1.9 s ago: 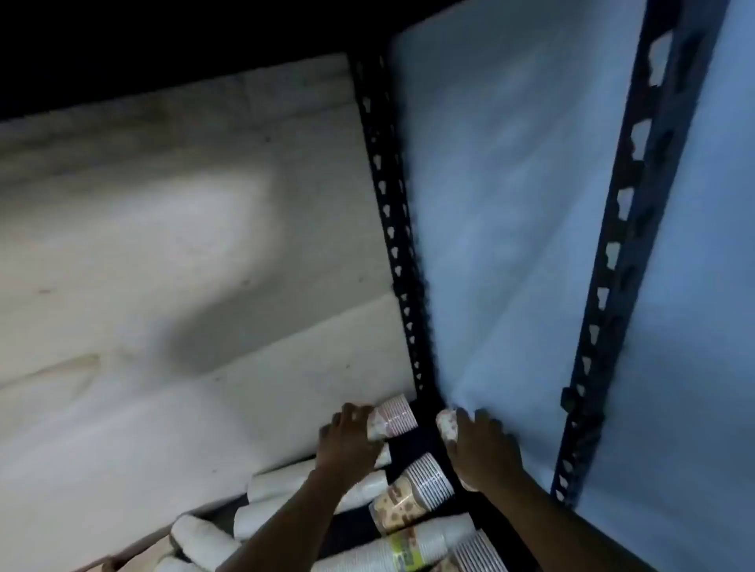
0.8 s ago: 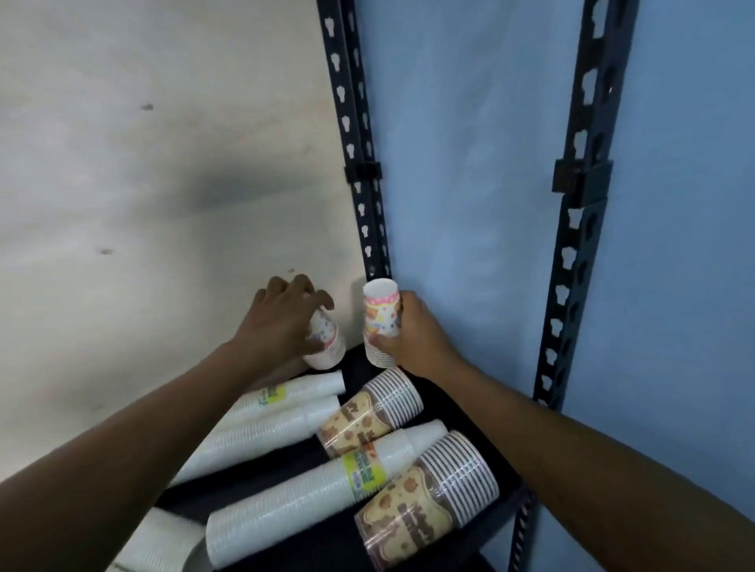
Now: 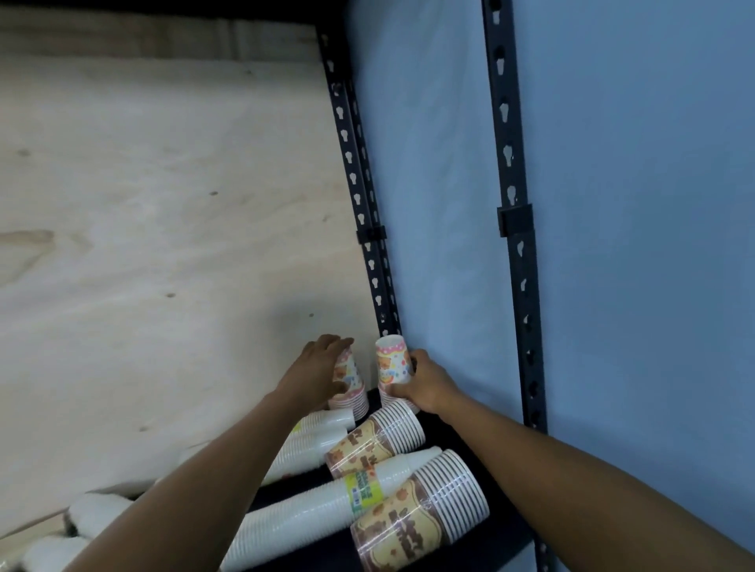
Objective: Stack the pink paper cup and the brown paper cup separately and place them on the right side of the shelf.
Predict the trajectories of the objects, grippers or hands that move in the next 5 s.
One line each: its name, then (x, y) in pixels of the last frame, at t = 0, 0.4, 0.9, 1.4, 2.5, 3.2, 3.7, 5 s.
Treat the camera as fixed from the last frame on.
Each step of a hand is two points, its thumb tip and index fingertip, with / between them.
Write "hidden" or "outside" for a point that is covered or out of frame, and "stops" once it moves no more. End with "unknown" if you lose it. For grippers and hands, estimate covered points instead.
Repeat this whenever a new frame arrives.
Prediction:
brown patterned paper cup stack: (375, 440) (375, 440) (358, 447) (358, 448) (370, 404) (366, 409) stops
brown patterned paper cup stack: (419, 511) (419, 511) (419, 511) (419, 511) (419, 511) (419, 511) (403, 514) (427, 410)
white cup stack: (319, 422) (319, 422) (308, 427) (304, 427) (262, 367) (257, 359) stops
white cup stack: (330, 507) (330, 507) (330, 507) (330, 507) (330, 507) (330, 507) (326, 508) (300, 419)
left hand: (345, 388)/(348, 338) (333, 387)/(330, 338) (306, 422)/(314, 400) (304, 429)/(312, 402) (266, 352)/(248, 338) (280, 395)/(250, 383) (345, 536)/(343, 469) (325, 430)/(293, 400)
right hand: (385, 392)/(406, 358) (391, 364)/(413, 329) (366, 443)/(346, 408) (369, 454)/(346, 424) (370, 413)/(381, 372) (383, 406)/(396, 387) (426, 558)/(387, 476) (424, 427)/(441, 386)

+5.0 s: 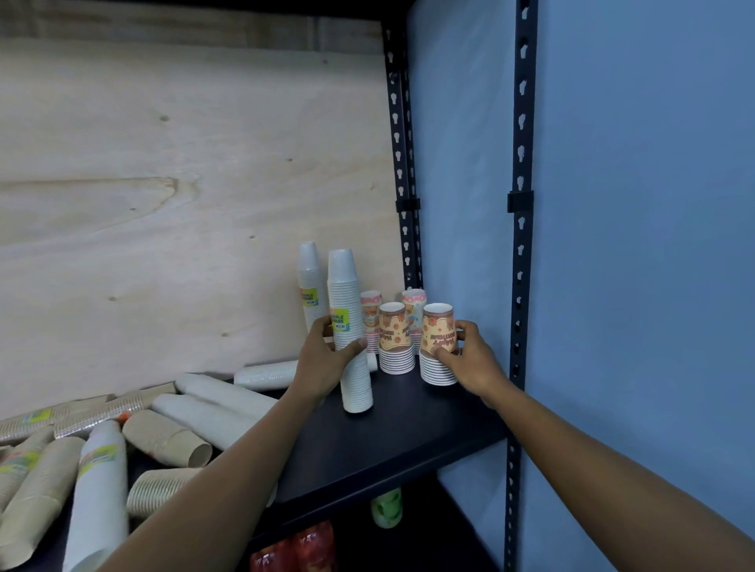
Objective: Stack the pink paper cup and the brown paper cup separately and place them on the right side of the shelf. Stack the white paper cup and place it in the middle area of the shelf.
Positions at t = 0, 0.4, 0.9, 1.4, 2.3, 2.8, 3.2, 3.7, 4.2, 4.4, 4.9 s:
brown patterned paper cup stack: (438, 343) (437, 346) (435, 347) (415, 338) stops
white cup stack: (277, 375) (277, 375) (277, 375) (277, 375) (273, 377) (279, 375) (258, 356) (279, 358) (243, 351) (241, 348) (260, 318)
white cup stack: (224, 395) (224, 395) (224, 395) (224, 395) (234, 413) (244, 409) (223, 392) (228, 381) (201, 383) (196, 387) (190, 325)
left hand: (365, 340)/(342, 319) (382, 344)/(352, 318) (380, 346)/(347, 312) (296, 330)/(272, 307) (237, 403)/(257, 388) (239, 406)/(269, 383) (225, 399)/(251, 371) (224, 392)/(248, 361) (216, 348)/(219, 365) (232, 366)/(202, 354) (239, 345)/(164, 305)
right hand: (435, 349)/(451, 325) (427, 355)/(444, 335) (430, 346)/(452, 304) (327, 308)/(328, 276) (307, 376)/(306, 343) (324, 378)/(320, 356) (282, 357)/(284, 333) (273, 358)/(277, 339) (245, 339)/(256, 338) (264, 328)/(264, 320) (247, 260)/(271, 249)

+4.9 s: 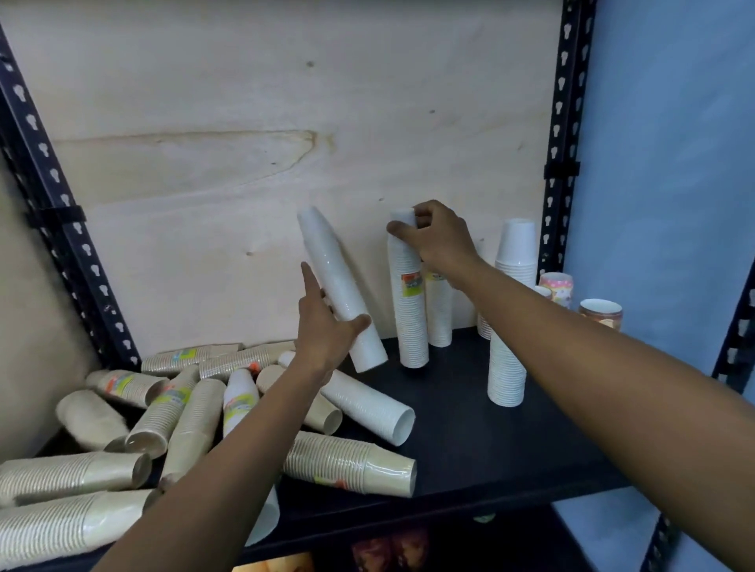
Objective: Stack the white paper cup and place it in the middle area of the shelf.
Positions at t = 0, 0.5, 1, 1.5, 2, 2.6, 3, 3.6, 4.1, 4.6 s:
white cup stack: (408, 289) (390, 295) (384, 299) (382, 309) stops
white cup stack: (340, 289) (351, 292) (347, 298) (343, 304) stops
white cup stack: (360, 403) (360, 403) (360, 403) (360, 403) (360, 403) (351, 400) (349, 392) (384, 305) (398, 300) (407, 303)
plain brown paper cup stack: (316, 410) (316, 410) (316, 410) (316, 410) (316, 410) (310, 408) (308, 401) (306, 353) (314, 340) (316, 340)
left hand: (371, 315)/(301, 264) (370, 332)/(347, 287) (366, 340)/(338, 290) (347, 332)/(312, 286) (283, 387)/(286, 372) (290, 419)/(320, 376) (293, 412)/(318, 377) (308, 355)/(303, 328) (319, 337)/(305, 321) (324, 341)/(305, 323)
right hand: (390, 223)/(411, 212) (388, 222)/(407, 216) (382, 239)/(403, 225) (384, 225)/(408, 202) (351, 352)/(363, 331) (341, 392)/(367, 399) (349, 389)/(355, 384) (389, 342)/(394, 306) (394, 340)/(408, 306) (397, 344)/(415, 311)

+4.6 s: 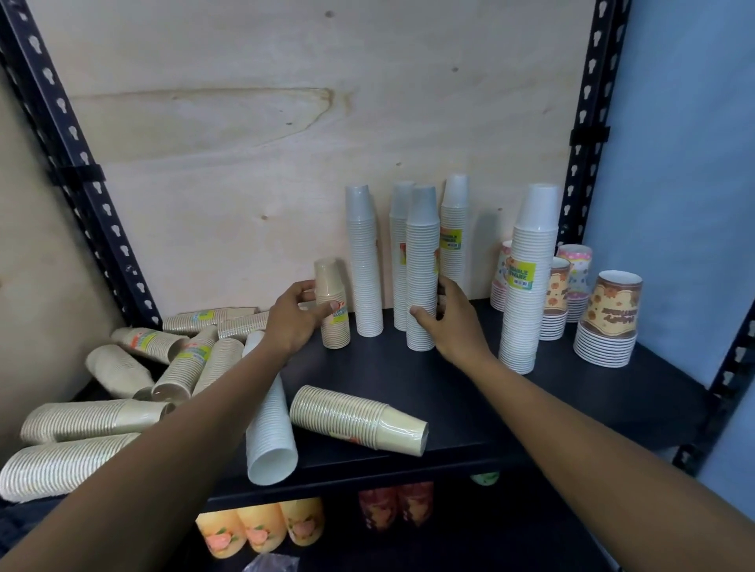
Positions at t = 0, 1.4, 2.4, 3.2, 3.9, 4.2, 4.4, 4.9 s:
white cup stack: (269, 421) (269, 421) (265, 419) (303, 310) (334, 303) (347, 302) stops
plain brown paper cup stack: (359, 421) (359, 421) (353, 416) (397, 330) (367, 322) (373, 324) (375, 330) (375, 330)
left hand: (338, 304)/(320, 288) (219, 395)/(279, 367) (291, 376)/(262, 357) (320, 321)/(282, 270) (348, 333)/(315, 284) (361, 334)/(326, 286) (364, 339)/(327, 286) (316, 346)/(303, 323)
right hand: (410, 309)/(429, 278) (380, 410)/(359, 383) (384, 453)/(365, 398) (397, 309)/(415, 283) (354, 301)/(366, 279) (359, 304)/(370, 279) (361, 313)/(370, 279) (401, 303)/(401, 297)

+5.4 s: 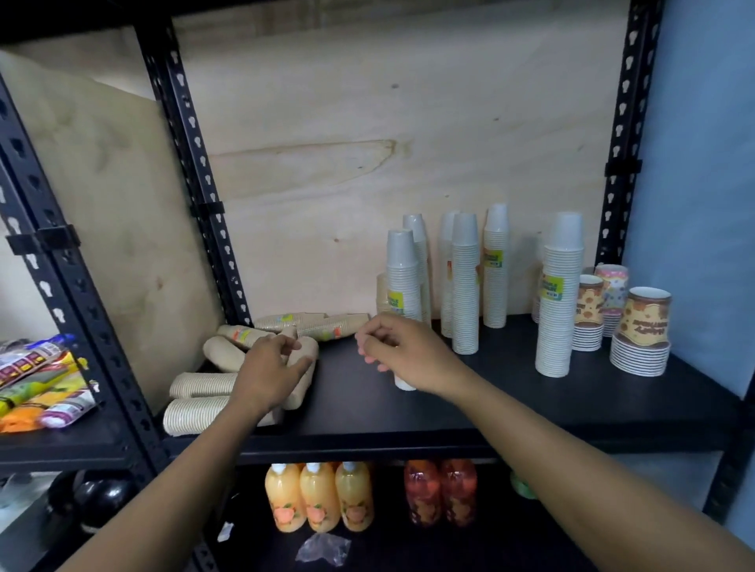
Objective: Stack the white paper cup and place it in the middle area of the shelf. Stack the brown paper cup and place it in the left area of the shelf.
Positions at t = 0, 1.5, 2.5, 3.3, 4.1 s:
plain brown paper cup stack: (334, 327) (308, 308) (343, 328) (340, 327) (336, 302)
plain brown paper cup stack: (301, 373) (279, 343) (323, 305) (326, 288) (326, 288)
left hand: (311, 360)/(301, 352) (297, 347)/(288, 329) (348, 300)/(334, 284) (333, 290)/(320, 277) (248, 332)/(251, 326)
right hand: (363, 342)/(360, 343) (328, 304)/(323, 286) (341, 308)/(349, 279) (326, 301)/(345, 270) (293, 327)/(287, 311)

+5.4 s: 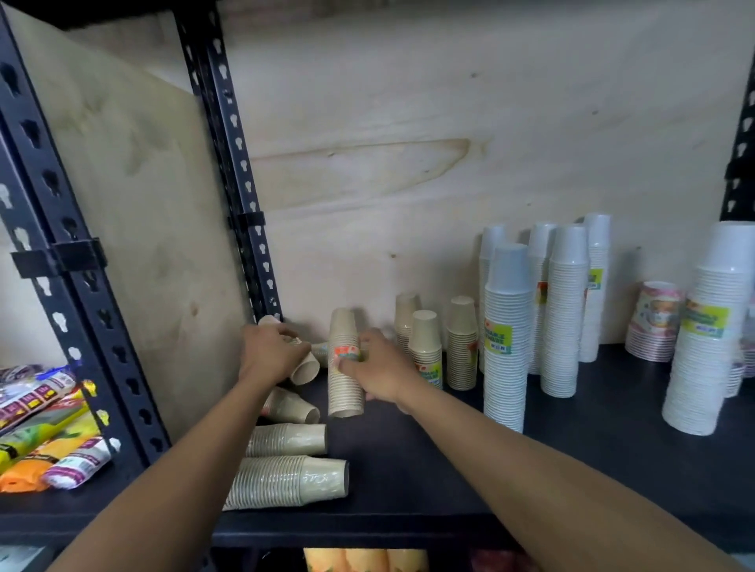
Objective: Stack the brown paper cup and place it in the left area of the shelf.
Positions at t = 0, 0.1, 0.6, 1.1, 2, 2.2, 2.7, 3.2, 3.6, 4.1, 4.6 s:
plain brown paper cup stack: (344, 362) (347, 351) (407, 376) (443, 401) (454, 401) (445, 391) stops
plain brown paper cup stack: (291, 353) (294, 335) (362, 348) (407, 371) (408, 382) (402, 372) stops
plain brown paper cup stack: (320, 351) (320, 351) (320, 351) (320, 351) (320, 351) (320, 351) (320, 351) (324, 353) (331, 352) (323, 347) (347, 337)
plain brown paper cup stack: (289, 407) (289, 407) (289, 407) (289, 407) (289, 407) (289, 407) (289, 407) (271, 418) (265, 422) (269, 403) (288, 365)
left hand: (310, 344)/(298, 336) (314, 342)/(295, 319) (382, 381)/(333, 301) (427, 413)/(377, 328) (415, 409)/(369, 335) (383, 390)/(353, 331) (294, 389)/(289, 377) (278, 387)/(309, 373) (274, 392)/(312, 384) (274, 395)/(306, 374) (309, 355)/(304, 325)
right hand: (333, 360)/(353, 342) (338, 356)/(357, 327) (408, 394)/(422, 346) (449, 416)/(455, 376) (444, 409)/(472, 354) (438, 393)/(461, 351) (330, 389)/(331, 372) (327, 361)/(341, 339) (343, 370)/(353, 342) (341, 344)/(333, 320) (332, 314)/(337, 276)

